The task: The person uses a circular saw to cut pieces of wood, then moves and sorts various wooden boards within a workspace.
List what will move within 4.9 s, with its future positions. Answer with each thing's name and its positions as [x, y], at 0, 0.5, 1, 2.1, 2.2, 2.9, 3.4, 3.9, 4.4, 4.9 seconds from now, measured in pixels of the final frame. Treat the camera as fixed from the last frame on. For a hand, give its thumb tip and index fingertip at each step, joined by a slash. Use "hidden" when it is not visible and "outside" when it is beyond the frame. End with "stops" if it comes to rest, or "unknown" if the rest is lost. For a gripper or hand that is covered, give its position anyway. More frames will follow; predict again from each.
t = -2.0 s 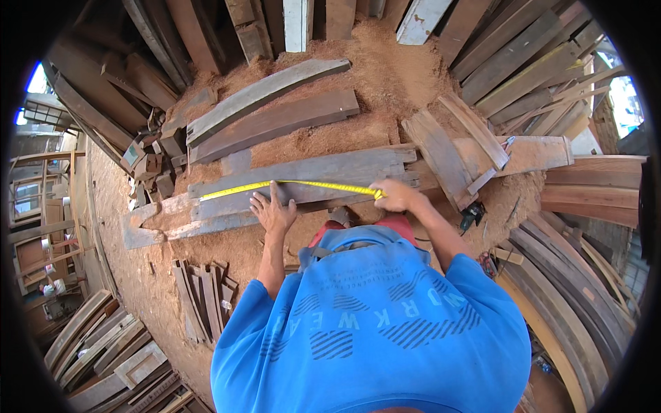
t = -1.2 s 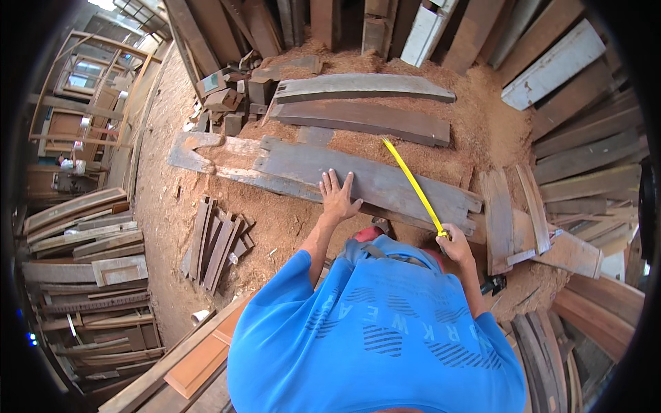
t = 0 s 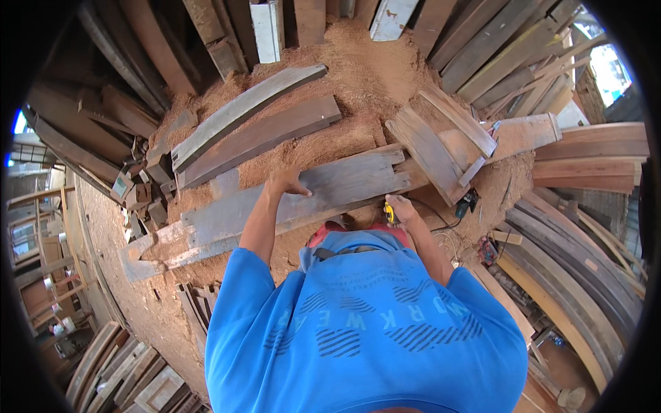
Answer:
wide weathered grey plank with notched ends: [299, 196] [304, 195] [304, 200] [298, 200] [296, 203] [290, 196] [277, 198] [287, 200] stops
left hand: [306, 196]/[295, 175] [306, 197]/[295, 173] [309, 201]/[294, 176] [324, 219]/[319, 184] [324, 219]/[318, 184] [335, 217]/[315, 209] [340, 233]/[334, 233] [338, 239]/[334, 241] [357, 242]/[352, 244] [356, 244]/[351, 246]
right hand: [386, 195]/[384, 202] [384, 186]/[384, 195] [382, 192]/[384, 203] [423, 168]/[430, 165] [433, 157]/[443, 150] [393, 153]/[394, 141] [380, 157]/[381, 148] [382, 154]/[382, 148] stops

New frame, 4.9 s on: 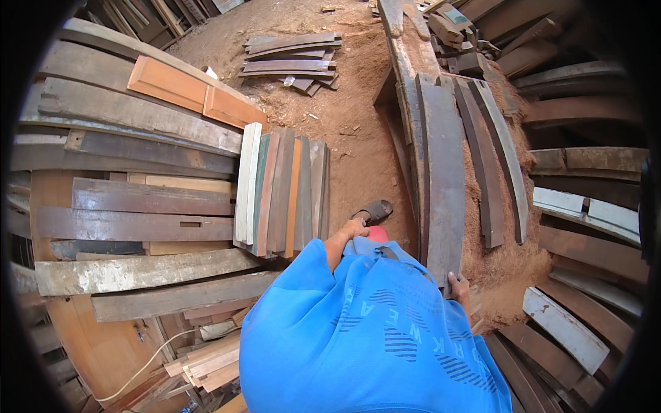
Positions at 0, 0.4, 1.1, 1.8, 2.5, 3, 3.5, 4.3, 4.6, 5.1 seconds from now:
short dark grey board: [305, 191] [305, 191] [305, 191] [305, 191] [305, 191] [305, 191] [305, 191] [305, 191] [291, 200] [289, 198]
short pale grey-brown board: [317, 191] [317, 191] [317, 191] [317, 191] [317, 191] [317, 191] [317, 191] [317, 191] [301, 201] [306, 205]
left hand: [369, 232]/[364, 226] [374, 229]/[369, 223] [363, 222]/[358, 218] [322, 275]/[315, 276] [321, 252]/[318, 252] [325, 271]/[319, 269] [293, 282]/[288, 281] [302, 250]/[305, 261] [296, 244]/[302, 250] [296, 244]/[302, 249]
right hand: [450, 273]/[448, 275] [448, 274]/[447, 277] [448, 276]/[448, 279] [448, 270]/[454, 267] [444, 269]/[451, 268] [445, 269]/[454, 267] [401, 241]/[405, 237] [319, 252]/[326, 247] stops

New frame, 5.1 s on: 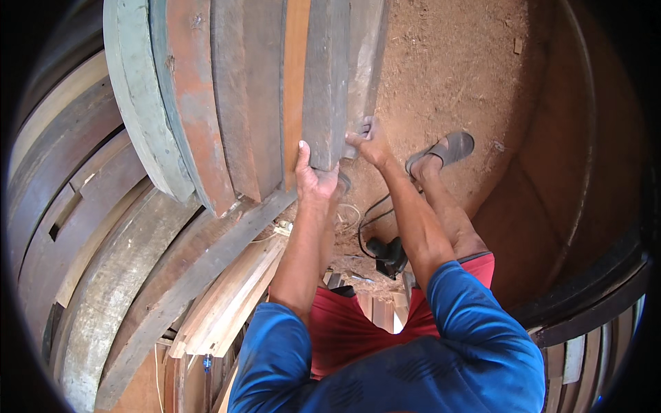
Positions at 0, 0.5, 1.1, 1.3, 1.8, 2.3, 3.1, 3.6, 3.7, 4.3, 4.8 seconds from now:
short dark grey board: [327, 70] [329, 60] outside outside outside outside outside outside outside outside hidden
short pale grey-brown board: [365, 67] [368, 59] outside outside outside outside outside outside outside outside hidden
left hand: [301, 141]/[311, 137] [304, 136]/[314, 139] [360, 227]/[342, 202] [352, 273]/[334, 246] [485, 221]/[460, 183] [642, 205]/[634, 146] unknown
right hand: [344, 136]/[360, 122] [373, 123]/[393, 103] [444, 248]/[451, 233] [447, 255]/[451, 237] [615, 283]/[624, 258] [562, 291]/[564, 278] [630, 243]/[619, 214] [632, 241]/[621, 225] [636, 253]/[624, 233] unknown

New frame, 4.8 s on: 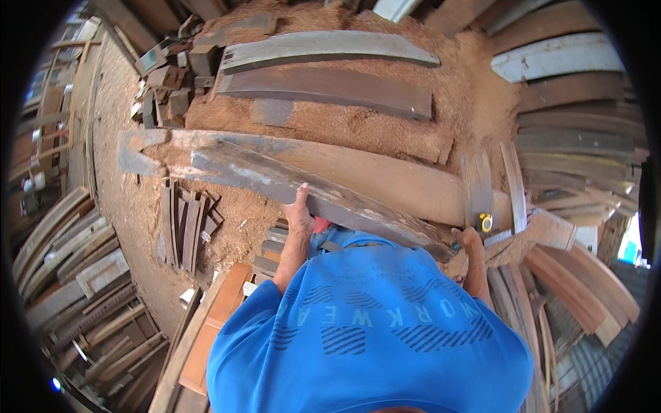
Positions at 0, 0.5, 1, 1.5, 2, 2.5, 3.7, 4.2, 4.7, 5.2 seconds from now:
wide weathered grey plank with notched ends: [325, 201] [327, 200] [356, 183] [366, 183] [370, 181] hidden [348, 183] [323, 179] [316, 172] [313, 178]
left hand: [305, 185]/[293, 178] [294, 199]/[293, 190] [285, 180]/[300, 173] [368, 188]/[357, 174] [383, 207]/[393, 155] [377, 206]/[386, 154] [392, 205]/[405, 156] [342, 189]/[342, 189] [212, 182]/[219, 183] [250, 214]/[249, 215]
right hand: [451, 230]/[460, 236] [439, 232]/[436, 228] [469, 184]/[457, 187] [454, 202]/[459, 195] [470, 196]/[476, 189] [476, 200]/[478, 195] [439, 174]/[441, 158] [413, 174]/[416, 156] [421, 175]/[422, 160] [419, 174]/[420, 159]

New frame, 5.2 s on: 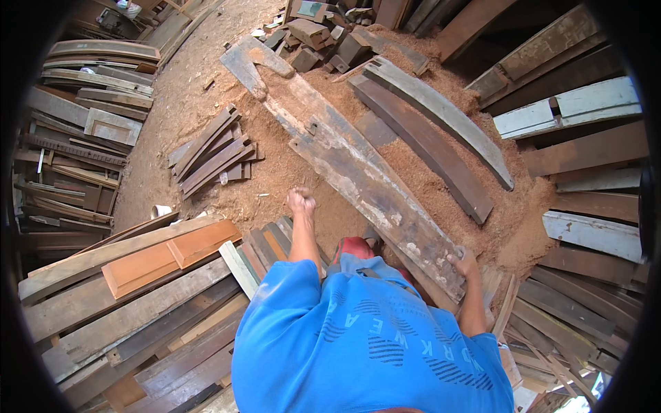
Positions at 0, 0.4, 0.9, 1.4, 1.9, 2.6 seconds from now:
wide weathered grey plank with notched ends: [380, 201] [385, 201] [380, 209] [383, 202] [407, 144] [522, 220]
left hand: [297, 187]/[296, 186] [341, 196]/[332, 201] [368, 201]/[367, 200] [374, 201]/[371, 193] [405, 184]/[404, 153] [478, 221]/[496, 191]
right hand: [448, 260]/[455, 251] [448, 259]/[455, 250] [438, 272]/[450, 263] [441, 263]/[449, 257] [439, 215]/[443, 198] [562, 301]/[568, 242]

